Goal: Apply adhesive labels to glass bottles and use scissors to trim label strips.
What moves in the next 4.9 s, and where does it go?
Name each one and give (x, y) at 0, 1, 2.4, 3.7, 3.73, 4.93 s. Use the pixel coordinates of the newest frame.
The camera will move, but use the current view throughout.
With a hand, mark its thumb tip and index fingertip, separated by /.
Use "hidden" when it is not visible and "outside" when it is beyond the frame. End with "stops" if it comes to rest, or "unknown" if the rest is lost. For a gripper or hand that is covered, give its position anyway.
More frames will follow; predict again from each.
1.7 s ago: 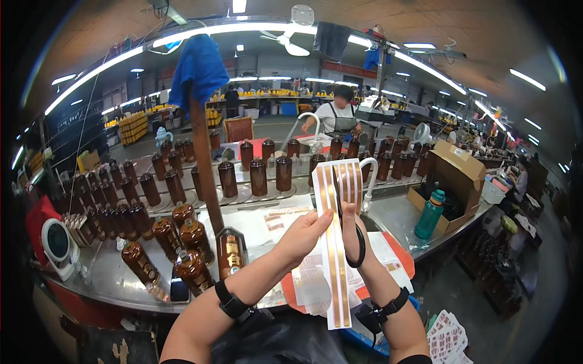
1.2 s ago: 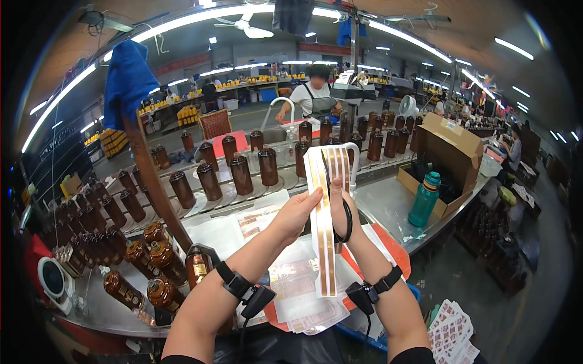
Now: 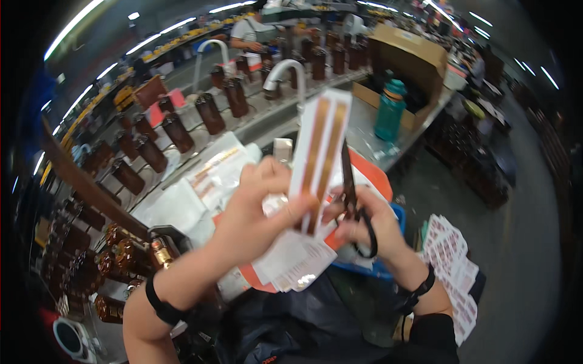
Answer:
brown glass bottle: (164, 252) (164, 252) (164, 252) (170, 258) (170, 257) (175, 262)
black scissors: (353, 207) (429, 324) hidden hidden hidden hidden
white label strip with gold stripes: (320, 162) (414, 328) hidden hidden hidden hidden
blue squeegee card: hidden (219, 240) (219, 240) (329, 194) (328, 195) (322, 177)
left hand: (306, 203)/(303, 200) (293, 348)/(290, 333) (141, 340)/(135, 334) (194, 301)/(189, 285) (193, 302)/(189, 287) (202, 300)/(170, 275)
right hand: (332, 228)/(329, 191) (436, 326)/(430, 321) (234, 271)/(246, 269) (304, 196)/(311, 185) (305, 202)/(310, 188) (302, 193)/(294, 166)

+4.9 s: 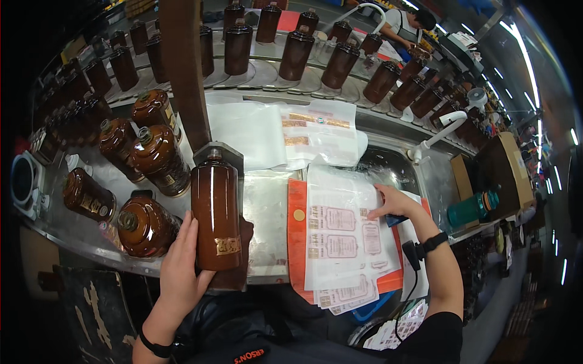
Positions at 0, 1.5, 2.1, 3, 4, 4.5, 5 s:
blue squeegee card: (395, 219) (265, 225) (262, 212) (277, 203) (265, 213) (271, 207) (269, 213)
clear label with gold lettering: (372, 236) (230, 233) (231, 212) (235, 210) (232, 209) stops
left hand: (211, 266)/(194, 218) (231, 258)/(195, 199) (234, 245)/(203, 199) (219, 226)/(207, 195) (224, 246)/(206, 200) (212, 225)/(208, 198) (232, 248)/(200, 197)
right hand: (371, 219)/(377, 186) (229, 194)/(228, 194) (231, 181)/(242, 179) (240, 161)/(251, 151) (224, 184)/(235, 160) (230, 176)/(239, 160) (225, 185)/(236, 161)

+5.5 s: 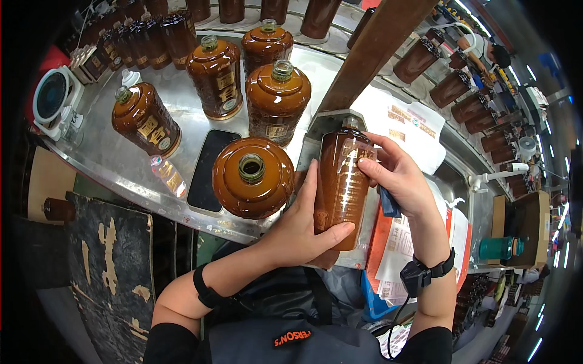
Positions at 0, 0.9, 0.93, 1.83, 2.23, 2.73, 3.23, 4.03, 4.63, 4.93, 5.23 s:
brown glass bottle: (343, 187) (342, 187) (343, 188) (341, 187) (339, 192) (342, 188) (345, 187) (345, 189) (334, 189) stops
blue squeegee card: (389, 203) (387, 198) (387, 198) (396, 157) (343, 161) (364, 202) (344, 252) (402, 146) (398, 135) (367, 149) (399, 147)
clear label with gold lettering: (351, 187) (349, 184) (349, 184) (347, 184) (344, 199) (346, 182) (353, 183) (355, 183) (341, 186) (336, 188) (334, 185)
right hand: (361, 162)/(361, 139) (366, 150)/(359, 143) (363, 153)/(358, 142) (398, 153)/(385, 133) (371, 132)/(368, 118) (386, 214)/(369, 203) (362, 256)/(350, 245) (387, 152)/(385, 144) (384, 151)/(382, 138) (378, 146)/(377, 133) (401, 147)/(401, 130)

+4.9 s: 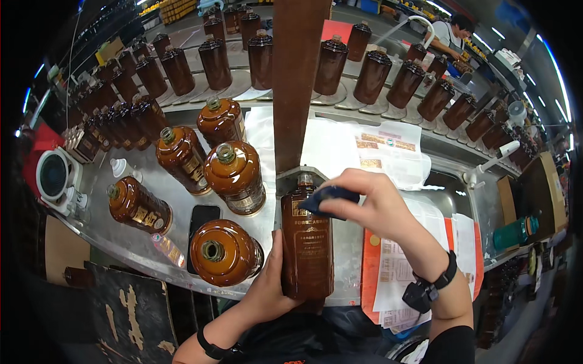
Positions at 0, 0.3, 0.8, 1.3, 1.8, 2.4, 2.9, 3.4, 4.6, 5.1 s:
brown glass bottle: (307, 242) (306, 242) (304, 240) (308, 238) (312, 240) (306, 242) (305, 241) (306, 248) (300, 234) (359, 281)
blue squeegee card: (326, 200) (360, 186) (357, 211) (353, 238) (348, 265) (348, 263) (361, 239) (329, 246) (441, 327) (431, 322)
clear label with gold lettering: (312, 239) (308, 237) (303, 230) (309, 226) (313, 229) (305, 233) (302, 232) (301, 245) hidden hidden
left hand: (310, 287)/(276, 228) (313, 291)/(279, 229) (323, 299)/(306, 238) (324, 291)/(308, 243) (327, 294)/(306, 247) (320, 296)/(298, 246) (323, 298)/(300, 246) (311, 302)/(288, 259) (300, 251)/(277, 215) (362, 318)/(341, 249)
right hand: (336, 195)/(333, 181) (361, 187)/(359, 168) (339, 242)/(320, 219) (343, 250)/(315, 216) (347, 249)/(327, 216) (342, 239)/(324, 223) (349, 203)/(326, 203) (315, 223)/(319, 215) (440, 327)/(443, 322) (453, 316)/(445, 327)

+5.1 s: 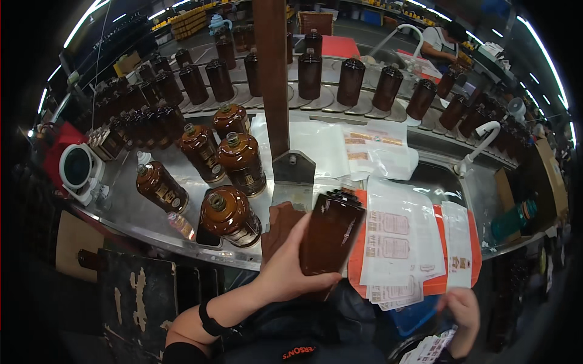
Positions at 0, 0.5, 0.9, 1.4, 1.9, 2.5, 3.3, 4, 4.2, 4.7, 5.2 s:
brown glass bottle: (330, 241) (346, 242) (351, 244) (354, 259) (358, 306) (329, 322) (387, 363) (390, 357) (388, 357) (390, 361) outside
blue squeegee card: (425, 307) (378, 270) (375, 282) (377, 310) (377, 333) hidden hidden hidden hidden hidden hidden
left hand: (334, 275)/(314, 214) (342, 285)/(326, 214) (341, 280)/(330, 216) (354, 265)/(347, 223) (361, 331)/(368, 244) (335, 302)/(345, 269) (404, 349)/(419, 338) (413, 334)/(414, 330) (417, 308)/(414, 309) (436, 302)/(438, 301) outside
right hand: (443, 294)/(436, 307) (362, 240)/(347, 221) (361, 249)/(358, 214) (362, 270)/(368, 226) (366, 306)/(362, 275) (349, 324)/(334, 281) outside/(389, 341) (399, 360)/(391, 338) (399, 363)/(393, 338) outside/(400, 338) outside/(396, 340)

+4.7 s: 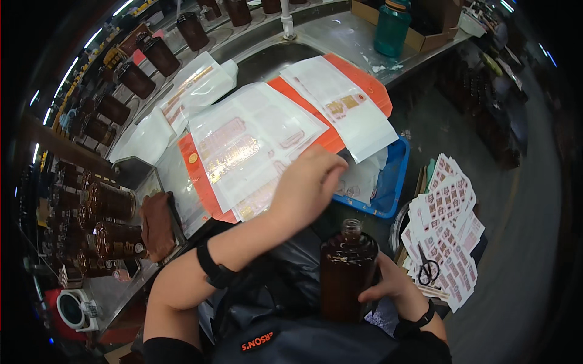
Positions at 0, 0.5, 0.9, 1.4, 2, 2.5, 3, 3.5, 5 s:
brown glass bottle: (347, 275) (346, 299) (381, 270) (389, 248) (393, 219) (394, 223) (390, 219) (382, 220) (383, 245)
left hand: (337, 172)/(340, 168) (344, 297)/(371, 281) (279, 220)/(297, 212) (296, 92)/(303, 94) (251, 53)/(255, 55) (266, 55)/(271, 55) (299, 33)/(304, 36) (398, 182)/(402, 163) (256, 67)/(263, 65)
right hand: (356, 301)/(344, 239) (352, 299)/(339, 245) (399, 295)/(379, 216) (413, 307)/(404, 277) (405, 224)/(392, 217) (398, 247)/(392, 230) (408, 219)/(392, 204) (397, 217)/(377, 211) (392, 269)/(386, 224)

